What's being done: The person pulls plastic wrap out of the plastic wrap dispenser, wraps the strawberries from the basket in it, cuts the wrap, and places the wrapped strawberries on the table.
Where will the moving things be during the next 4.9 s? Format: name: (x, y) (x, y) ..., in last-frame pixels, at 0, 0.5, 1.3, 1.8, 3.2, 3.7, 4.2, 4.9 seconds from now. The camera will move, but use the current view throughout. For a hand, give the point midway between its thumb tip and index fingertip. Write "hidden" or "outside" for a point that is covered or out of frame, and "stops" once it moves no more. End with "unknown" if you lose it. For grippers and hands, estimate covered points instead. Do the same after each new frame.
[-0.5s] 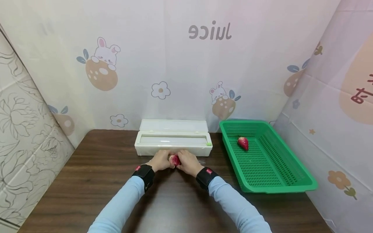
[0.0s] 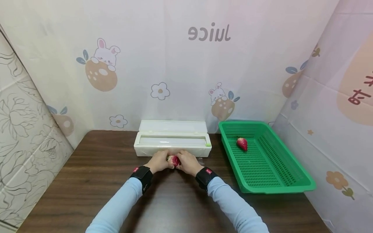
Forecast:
clear plastic wrap sheet: (174, 158) (174, 158) (174, 158) (173, 158) (174, 159) (182, 161) (183, 162) (162, 161)
left hand: (179, 162) (178, 162) (179, 162) (179, 160) (178, 160) (178, 159) (183, 157) (201, 149)
right hand: (182, 163) (182, 163) (182, 163) (181, 162) (181, 159) (196, 143) (210, 146) (211, 149)

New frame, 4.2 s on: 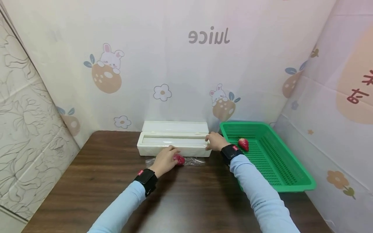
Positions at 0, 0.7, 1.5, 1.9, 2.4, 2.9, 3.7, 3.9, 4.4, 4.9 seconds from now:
small green cutter slider: hidden hidden (209, 144) (209, 145) (208, 144) (208, 144) (206, 144) (201, 145) stops
left hand: (184, 157) (202, 149) (214, 145) (214, 145) (213, 145) (212, 145) (209, 145) (206, 145) (203, 145) (203, 145)

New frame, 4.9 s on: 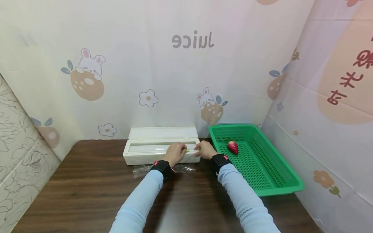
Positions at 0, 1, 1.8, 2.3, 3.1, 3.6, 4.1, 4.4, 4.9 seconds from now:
small green cutter slider: (187, 151) (186, 151) hidden hidden hidden hidden hidden hidden (139, 152)
left hand: (192, 151) (193, 151) (184, 151) (181, 152) (174, 152) (172, 152) (168, 152) (157, 152) (146, 153)

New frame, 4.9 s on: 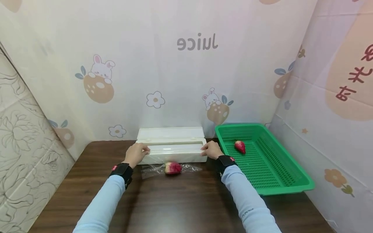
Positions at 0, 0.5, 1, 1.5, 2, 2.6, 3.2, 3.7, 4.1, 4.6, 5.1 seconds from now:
red strawberry: (173, 168) (173, 168) (173, 168) (173, 168) (173, 168) (172, 171) (174, 170) (176, 179) (177, 184) (178, 193) (178, 194)
clear plastic wrap sheet: (174, 167) (174, 167) (174, 167) (174, 167) (174, 167) (174, 168) (180, 170) (175, 175) (175, 180) (176, 188) (174, 189)
small green cutter slider: (147, 151) (135, 153) stops
left hand: (154, 153) (140, 154) (140, 153) (140, 153) (140, 152) (174, 171) (179, 171) (180, 180) (180, 185) (183, 191) (183, 193)
right hand: (206, 153) (206, 153) (206, 153) (206, 153) (207, 152) (206, 153) (207, 152) (207, 152) (206, 151) (191, 172) (196, 185)

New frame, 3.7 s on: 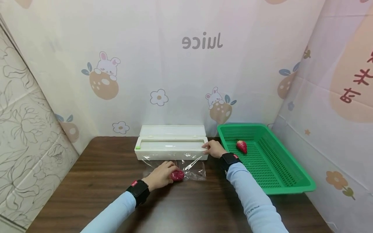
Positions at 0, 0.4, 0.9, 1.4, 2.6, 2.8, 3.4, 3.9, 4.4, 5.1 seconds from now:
red strawberry: (177, 175) (178, 180) (179, 189) (180, 190) (180, 191) (180, 190) (179, 187) (179, 184) (179, 181) (179, 178)
clear plastic wrap sheet: (178, 169) (178, 173) (180, 181) (180, 182) (177, 184) (177, 183) (179, 185) (178, 183) (178, 180) (179, 178)
left hand: (181, 177) (181, 182) (184, 188) (184, 189) (184, 190) (184, 191) (184, 187) (182, 185) (181, 178) (182, 181)
right hand: (209, 151) (208, 150) (192, 169) (197, 182) (187, 181) (187, 180) (187, 172) stops

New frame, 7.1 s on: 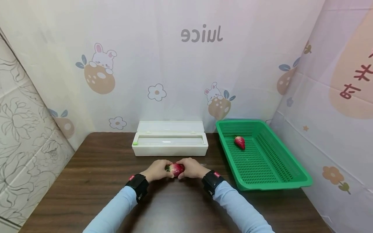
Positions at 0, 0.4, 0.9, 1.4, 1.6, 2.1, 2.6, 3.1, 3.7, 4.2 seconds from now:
red strawberry: (176, 170) (178, 166) (180, 164) (182, 163) (182, 164) (181, 165) (178, 163) (175, 162) (174, 163) (179, 162)
clear plastic wrap sheet: (175, 170) (173, 166) (174, 161) (176, 161) (176, 162) (175, 162) (175, 161) (173, 161) (173, 161) (177, 159)
left hand: (179, 171) (173, 167) (166, 154) (169, 155) (170, 157) (166, 157) (175, 149) (173, 150) (176, 151) (181, 155)

